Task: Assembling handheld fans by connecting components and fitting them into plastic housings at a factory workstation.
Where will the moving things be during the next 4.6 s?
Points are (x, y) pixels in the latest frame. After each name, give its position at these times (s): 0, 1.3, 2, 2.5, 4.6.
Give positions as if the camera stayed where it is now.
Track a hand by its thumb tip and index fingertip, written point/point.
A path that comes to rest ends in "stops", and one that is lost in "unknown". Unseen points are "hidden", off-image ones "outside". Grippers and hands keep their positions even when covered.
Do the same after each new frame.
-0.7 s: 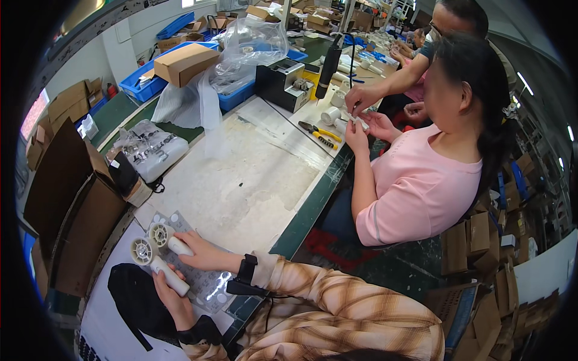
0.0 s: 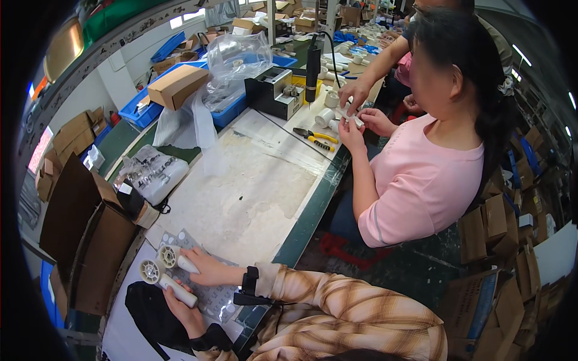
white handheld fan: (169, 285) (165, 300) hidden hidden (163, 303)
white handheld fan: (180, 261) (180, 280) stops
left hand: (168, 286)/(169, 278) (166, 306)/(172, 297) stops
right hand: (194, 274)/(182, 249) (212, 229)/(202, 213) unknown

